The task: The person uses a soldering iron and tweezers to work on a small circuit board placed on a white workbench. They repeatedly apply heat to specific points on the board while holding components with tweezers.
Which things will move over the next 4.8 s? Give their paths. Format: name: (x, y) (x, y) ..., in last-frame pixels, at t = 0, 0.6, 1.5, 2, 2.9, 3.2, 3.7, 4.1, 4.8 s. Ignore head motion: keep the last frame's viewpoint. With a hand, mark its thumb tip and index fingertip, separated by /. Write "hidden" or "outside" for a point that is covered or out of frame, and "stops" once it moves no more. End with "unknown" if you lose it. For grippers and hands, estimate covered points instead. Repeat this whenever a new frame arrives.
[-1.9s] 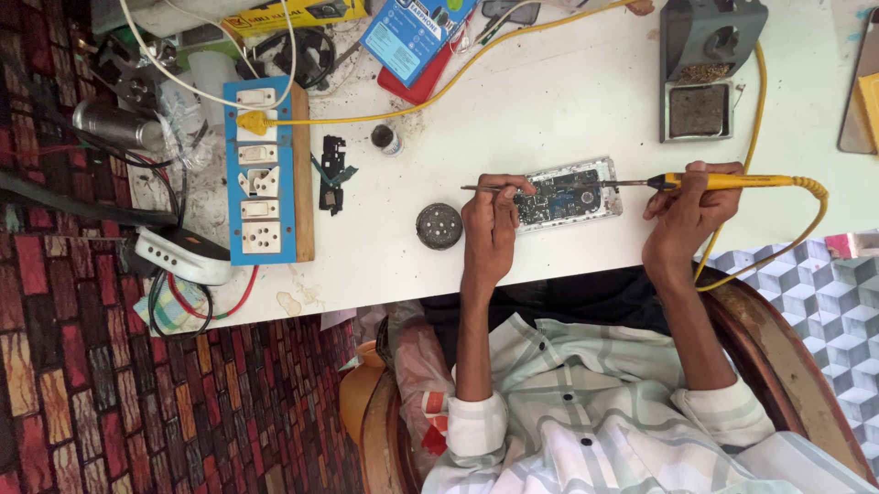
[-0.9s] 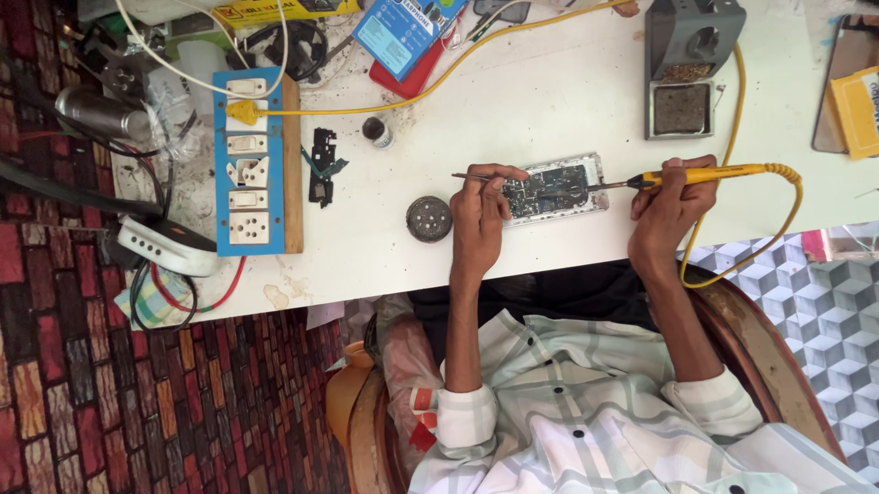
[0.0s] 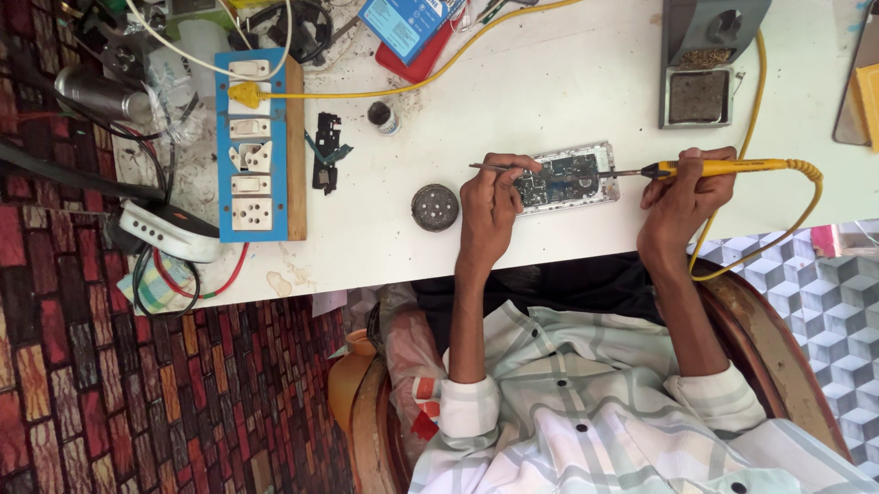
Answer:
yellow soldering iron: (688, 169) (684, 168) (683, 170) (683, 169) (698, 169) (705, 170) (693, 165) (706, 171) (700, 164)
right hand: (695, 148)/(694, 167) (690, 148)/(690, 166) (689, 151)/(689, 166) (690, 150)/(691, 168) (709, 150)/(704, 158) (715, 153)/(707, 164) (700, 152)/(696, 158) (721, 155)/(713, 165) (708, 145)/(704, 154)

